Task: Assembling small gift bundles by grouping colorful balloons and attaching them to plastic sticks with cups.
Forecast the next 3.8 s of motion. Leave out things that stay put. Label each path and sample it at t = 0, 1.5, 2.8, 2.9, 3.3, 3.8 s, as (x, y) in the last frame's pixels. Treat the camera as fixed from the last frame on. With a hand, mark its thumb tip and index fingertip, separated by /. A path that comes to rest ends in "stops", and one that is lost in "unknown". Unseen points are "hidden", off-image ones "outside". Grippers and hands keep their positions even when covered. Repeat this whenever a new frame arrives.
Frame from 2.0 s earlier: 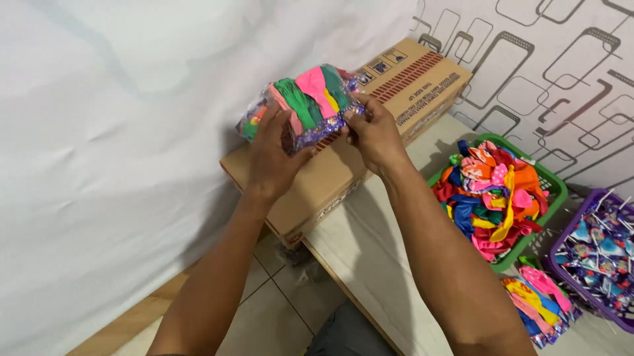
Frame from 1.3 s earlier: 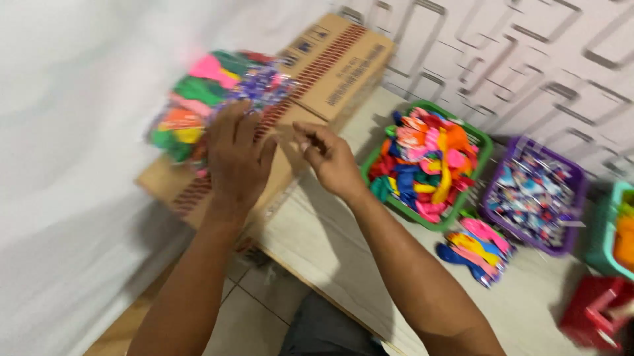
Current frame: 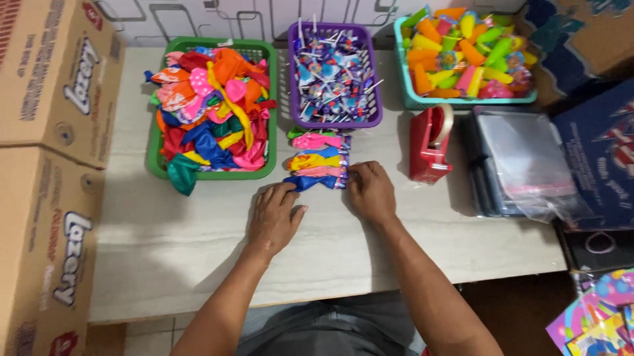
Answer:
left hand: (305, 206)/(298, 198) (322, 177)/(315, 165) (308, 145)/(305, 142) (306, 149)/(303, 144) (304, 150)/(305, 148) (207, 139)/(193, 127)
right hand: (350, 180)/(349, 170) (357, 116)/(359, 108) (314, 136)/(312, 138) (309, 136)/(306, 140) (307, 139)/(306, 141) (306, 140)/(299, 142)

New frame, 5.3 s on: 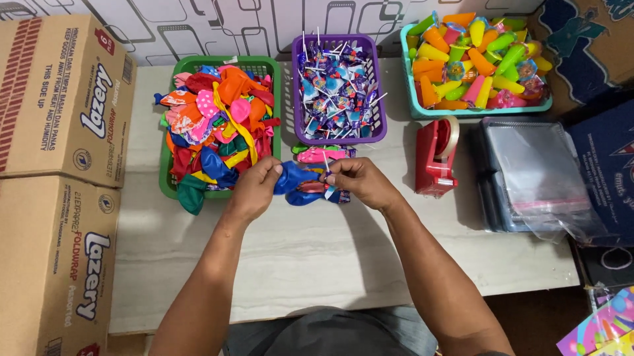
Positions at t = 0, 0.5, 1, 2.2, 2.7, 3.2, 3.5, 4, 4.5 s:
purple-wrapped lollipop: (330, 179) (325, 179) (351, 154) (337, 173) (329, 178) (330, 174) (330, 176) (327, 180) (323, 165)
blue balloon: (293, 177) (307, 187) (291, 198) (298, 195) (302, 197) (306, 195) (305, 197) (304, 201) (306, 194)
left hand: (277, 167)/(286, 172) (310, 183)/(313, 176) (301, 174)/(302, 163) (310, 182)/(309, 174) (315, 184)/(315, 176) (317, 183)/(313, 175) (320, 182)/(317, 174) (323, 189)/(320, 175) (318, 169)/(315, 162)
right hand: (326, 181)/(324, 183) (323, 183)/(320, 185) (349, 160)/(354, 144) (333, 178)/(332, 157) (327, 185)/(327, 166) (328, 177)/(332, 163) (326, 175)/(330, 170) (327, 180)/(327, 175) (338, 166)/(341, 160)

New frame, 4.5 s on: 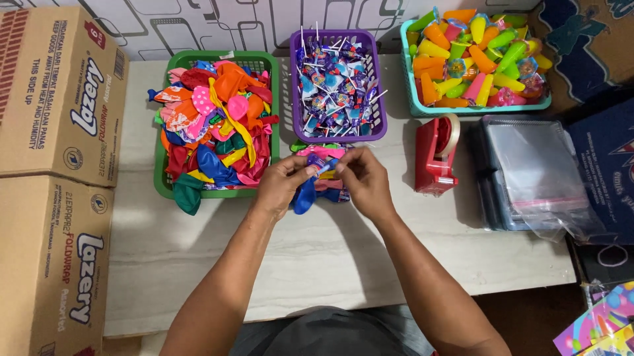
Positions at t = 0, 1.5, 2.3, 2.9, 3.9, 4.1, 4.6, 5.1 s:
purple-wrapped lollipop: (322, 164) (327, 165) (328, 175) (351, 177) (348, 200) stops
blue balloon: (304, 194) (323, 198) (322, 211) (330, 179) (321, 206) stops
orange balloon with white print: (178, 115) (178, 115) (178, 115) (178, 115) (178, 115) (178, 115) (168, 113) (253, 117)
left hand: (317, 169)/(313, 161) (316, 176)/(313, 158) (318, 180)/(321, 177) (318, 185)/(324, 178) (294, 183)/(293, 183) (226, 152)/(220, 151) (180, 128)/(177, 127) (228, 115)/(232, 110)
right hand: (337, 165)/(340, 159) (329, 172)/(332, 162) (331, 177)/(331, 176) (351, 175)/(351, 161) (340, 187)/(343, 176) (315, 176)/(315, 168) (272, 175)/(270, 171) (305, 125)/(294, 107)

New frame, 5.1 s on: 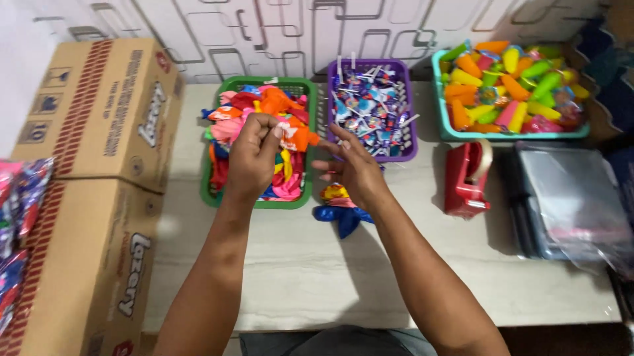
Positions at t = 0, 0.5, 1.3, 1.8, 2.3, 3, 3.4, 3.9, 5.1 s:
orange balloon with white print: (297, 134) (330, 169) (339, 171) (325, 179) (348, 176) (343, 185) (336, 189) (335, 198) (346, 208)
purple-wrapped lollipop: hidden hidden hidden (370, 133) (379, 153) (380, 169) (393, 175) (389, 177) (366, 192)
left hand: (277, 131)/(281, 127) (312, 163)/(313, 161) (336, 174)/(337, 170) (330, 170)/(326, 169) (351, 178)/(348, 174) (344, 179)/(343, 177) (341, 178)/(340, 172) (346, 184)/(347, 180) (355, 193)/(355, 191)
right hand: (343, 142)/(332, 127) (359, 174)/(360, 167) (381, 145)/(381, 144) (380, 133)/(371, 126) (381, 151)/(384, 125) (375, 178)/(386, 173) (389, 178)/(400, 168) (384, 177)/(395, 162) (362, 186)/(361, 185)

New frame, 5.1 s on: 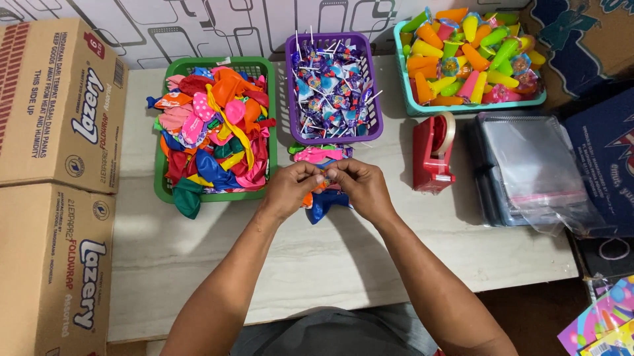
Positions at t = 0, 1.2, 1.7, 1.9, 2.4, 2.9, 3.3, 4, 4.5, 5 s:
orange balloon with white print: (312, 194) (313, 200) (316, 196) (320, 195) (317, 199) (321, 199) (318, 205) (320, 213) (332, 172) (335, 187)
purple-wrapped lollipop: (330, 176) (333, 175) (322, 166) (323, 163) (323, 166) (333, 167) (334, 171) (330, 186) (356, 163) (353, 186)
left hand: (320, 178)/(321, 175) (313, 177)/(323, 176) (318, 173)/(320, 158) (318, 172)/(320, 166) (317, 174)/(318, 173) (320, 178)/(324, 171) (317, 182)/(321, 177) (315, 184)/(319, 181) (325, 181)/(329, 176) (326, 190)/(321, 188)
right hand: (325, 170)/(324, 169) (329, 187)/(333, 160) (326, 179)/(326, 175) (329, 178)/(328, 175) (331, 177)/(331, 174) (336, 171)/(336, 158) (333, 176)/(334, 163) (329, 187)/(327, 178) (352, 166)/(351, 157) (355, 185)/(355, 182)

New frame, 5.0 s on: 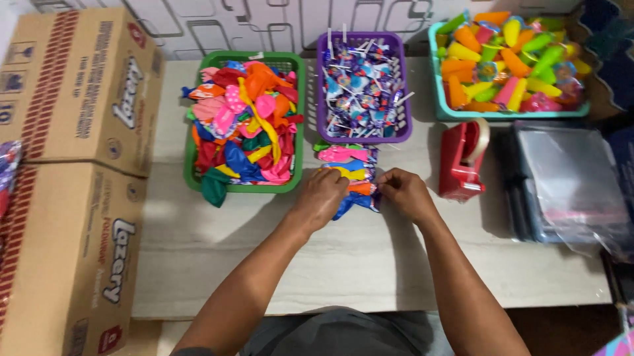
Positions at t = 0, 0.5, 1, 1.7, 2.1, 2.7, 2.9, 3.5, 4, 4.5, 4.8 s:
orange balloon with white print: (359, 188) (342, 183) stops
pink balloon with white print: (224, 119) (224, 119) (228, 102) (330, 147) (355, 174) (322, 152) (324, 146) (331, 136) (328, 157) (332, 176) (339, 175)
purple-wrapped lollipop: hidden hidden hidden hidden hidden hidden hidden (373, 95) (393, 138) (381, 157) (370, 167)
left hand: (349, 190)/(344, 188) (227, 133)/(219, 130) (223, 104)/(222, 103) (299, 145)/(301, 147) (347, 166)/(344, 137) (322, 147)/(322, 145) (321, 142)/(323, 140) (332, 130)/(335, 127) (330, 145)/(331, 142) (339, 163)/(341, 159) (345, 167)/(347, 163)
right hand: (378, 188)/(379, 184) (343, 164)/(342, 158) (314, 145)/(310, 146) (357, 143)/(354, 139) (348, 157)/(346, 147) (377, 104)/(375, 104) (369, 101)/(369, 98) (373, 100)/(377, 94) (393, 141)/(394, 124) (382, 164)/(382, 144) (373, 173)/(373, 156)

